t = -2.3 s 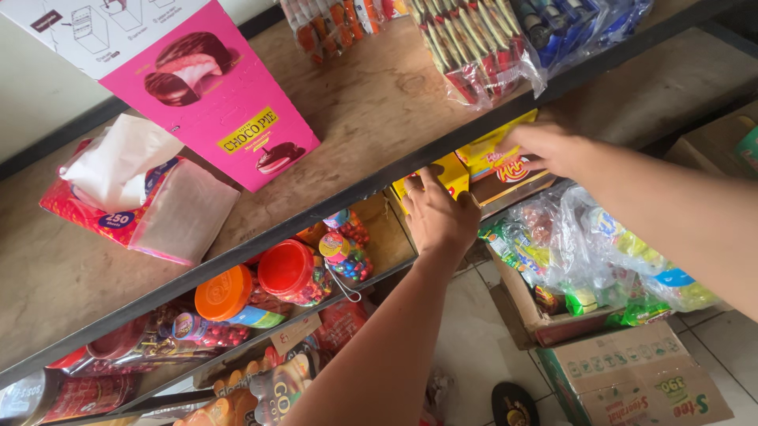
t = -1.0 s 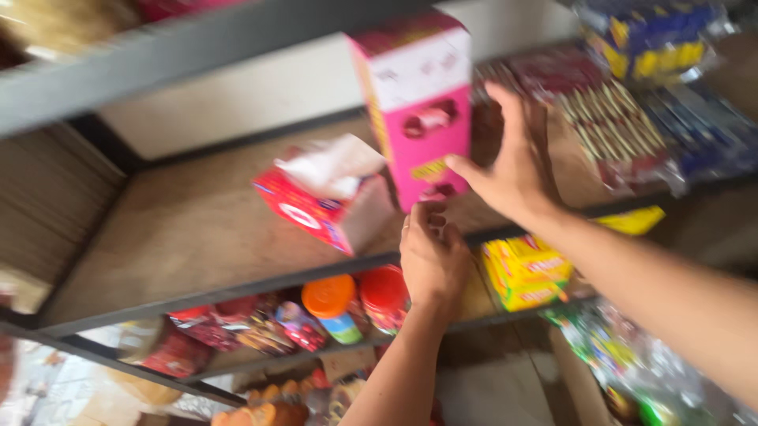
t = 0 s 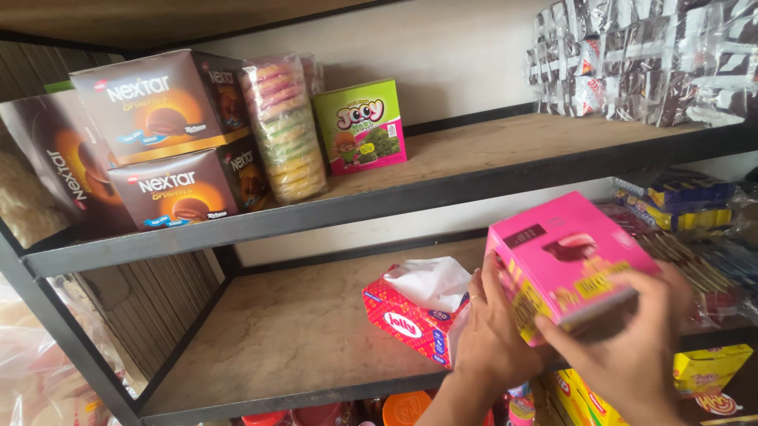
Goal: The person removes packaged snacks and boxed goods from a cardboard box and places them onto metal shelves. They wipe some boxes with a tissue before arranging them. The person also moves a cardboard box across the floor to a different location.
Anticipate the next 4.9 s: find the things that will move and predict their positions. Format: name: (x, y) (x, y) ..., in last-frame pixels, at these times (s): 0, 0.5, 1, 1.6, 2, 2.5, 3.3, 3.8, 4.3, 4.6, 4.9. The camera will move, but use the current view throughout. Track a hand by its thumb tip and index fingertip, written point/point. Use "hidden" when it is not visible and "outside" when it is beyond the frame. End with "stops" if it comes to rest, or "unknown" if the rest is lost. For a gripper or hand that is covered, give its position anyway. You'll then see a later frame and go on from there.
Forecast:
pink Choco Pie box: (566, 270) (628, 151) outside (470, 48) (437, 68) (415, 69) (411, 69) (416, 135) stops
left hand: (557, 342)/(484, 252) (564, 304)/(474, 182) (531, 159)/(460, 8) (458, 141)/(406, 59) (417, 144)/(402, 119) (436, 151)/(405, 114) (438, 169)/(436, 158) (431, 189)/(419, 168) (465, 376)/(422, 330) outside outside
right hand: (544, 318)/(619, 271) (620, 250)/(622, 197) (619, 47)/outside (484, 48)/outside (467, 126)/(469, 122) (438, 116)/(445, 125) (431, 154)/(429, 144) (434, 160)/(429, 161) (433, 305)/(426, 264) outside outside

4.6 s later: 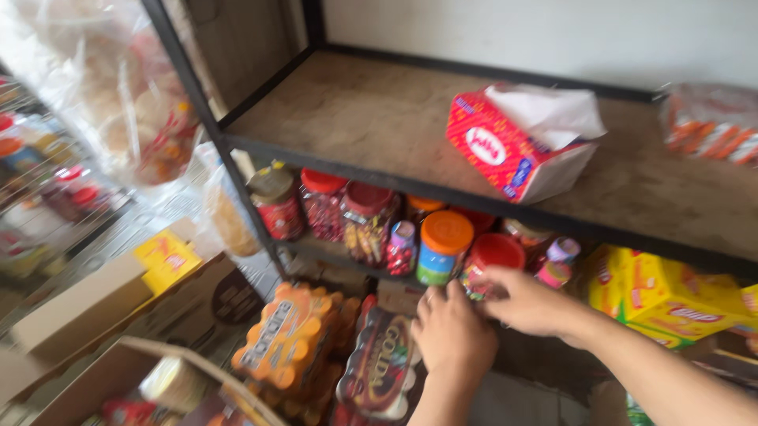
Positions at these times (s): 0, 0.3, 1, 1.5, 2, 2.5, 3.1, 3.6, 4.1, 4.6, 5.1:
brown Nextar box: hidden outside outside outside outside (262, 282) (438, 161) (499, 100) (579, 104) (575, 120) (509, 84)
white tissue sheet: (545, 114) (545, 114) (545, 114) (545, 114) (545, 114) (545, 114) (554, 109) (488, 129) (515, 54) (583, 15) (567, 92)
left hand: (477, 317)/(455, 286) (346, 404)/(323, 399) outside outside outside (271, 291)/(256, 296) (394, 176)/(383, 180) (461, 133)/(429, 133) (501, 143)/(472, 115) (535, 166)/(454, 115) (479, 121)/(423, 106)
right hand: (480, 303)/(472, 288) (411, 394)/(406, 384) outside outside (281, 407)/(285, 403) (478, 202)/(505, 180) (579, 97)/(579, 100) (522, 159)/(515, 125) (452, 96)/(449, 53) (586, 57)/outside (578, 150)/(548, 113)

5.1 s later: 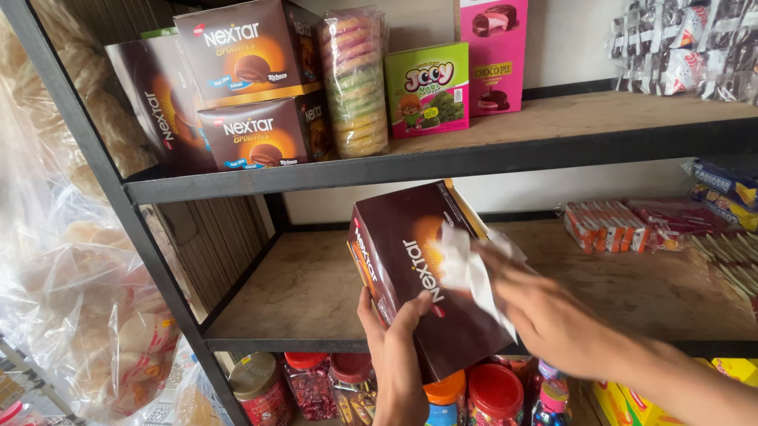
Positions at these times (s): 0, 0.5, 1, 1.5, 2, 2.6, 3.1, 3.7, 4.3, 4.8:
brown Nextar box: (429, 275) (410, 260) (414, 282) (437, 290) (496, 329) (523, 328) (517, 161) (568, 93) (523, 104) (518, 101)
white tissue sheet: (471, 266) (453, 335) (473, 287) (471, 240) (481, 200) hidden hidden (682, 89) (603, 85) outside
left hand: (419, 297)/(375, 285) (386, 286)/(355, 298) (378, 292)/(432, 271) (392, 295)/(452, 268) (388, 318)/(445, 295) (405, 314)/(448, 304) (417, 123)/(471, 130) (506, 31)/(526, 64) (511, 104)/(469, 102) (503, 101)/(445, 96)
right hand: (499, 300)/(468, 276) (460, 382)/(424, 333) (522, 334)/(487, 298) (505, 274)/(469, 247) (503, 227)/(496, 245) (515, 229)/(497, 250) (598, 174)/(563, 187) (627, 79)/(638, 76) (558, 101)/(572, 107) (574, 12)/(594, 15)

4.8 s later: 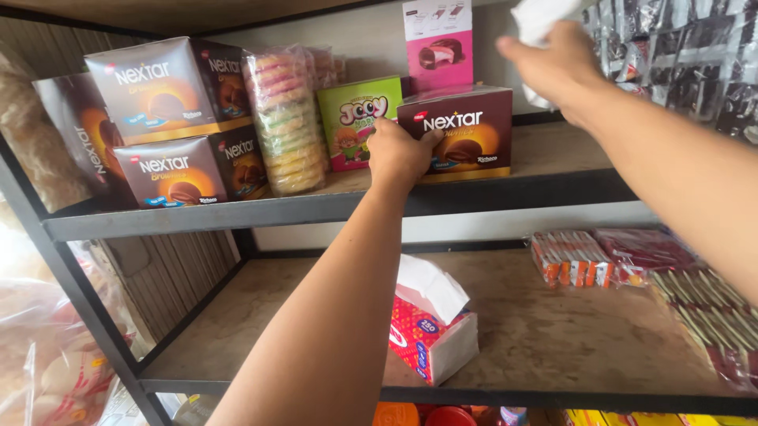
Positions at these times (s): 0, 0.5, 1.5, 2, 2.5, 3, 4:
white tissue sheet: (542, 26) (377, 93) (319, 299) outside outside outside outside
left hand: (443, 134)/(389, 128) (431, 135)/(375, 121) (249, 337)/(240, 312) outside outside outside outside
right hand: (509, 46)/(534, 48) (423, 116)/(398, 118) (332, 313)/(320, 306) outside outside outside outside

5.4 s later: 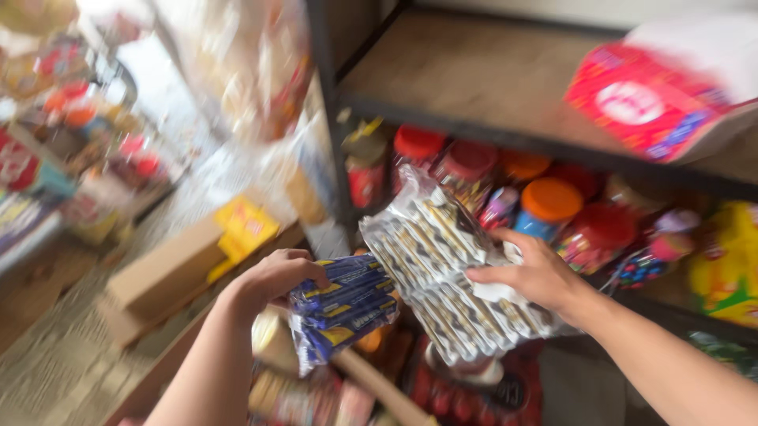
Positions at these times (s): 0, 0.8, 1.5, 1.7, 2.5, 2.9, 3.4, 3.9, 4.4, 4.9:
white tissue sheet: (497, 282) outside outside outside outside outside outside outside outside outside
gold and white snack pack: (456, 278) outside outside outside outside outside outside outside outside hidden
blue and yellow snack pack: (343, 305) outside outside outside outside outside outside outside outside outside
left hand: (324, 281)/(321, 276) outside outside outside outside outside outside outside outside outside
right hand: (471, 274)/(475, 240) outside outside outside outside outside outside outside outside outside

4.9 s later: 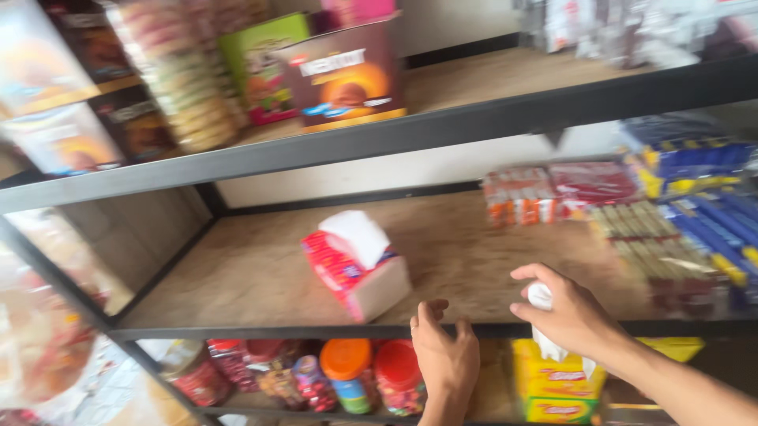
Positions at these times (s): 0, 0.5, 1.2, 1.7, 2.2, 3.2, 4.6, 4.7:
red Jolly tissue pack: (355, 272) (355, 272) (339, 270) (338, 265) (237, 373) outside outside outside
white tissue sheet: (547, 322) (448, 316) (401, 320) (386, 335) (263, 390) outside outside outside
left hand: (461, 319)/(442, 306) (346, 301)/(321, 294) (325, 267)/(329, 272) (335, 276)/(328, 275) (249, 384)/(277, 412) outside outside outside
right hand: (513, 308)/(519, 280) (414, 291)/(429, 259) (367, 289)/(374, 272) (365, 282)/(369, 286) (236, 368)/(246, 362) outside outside outside

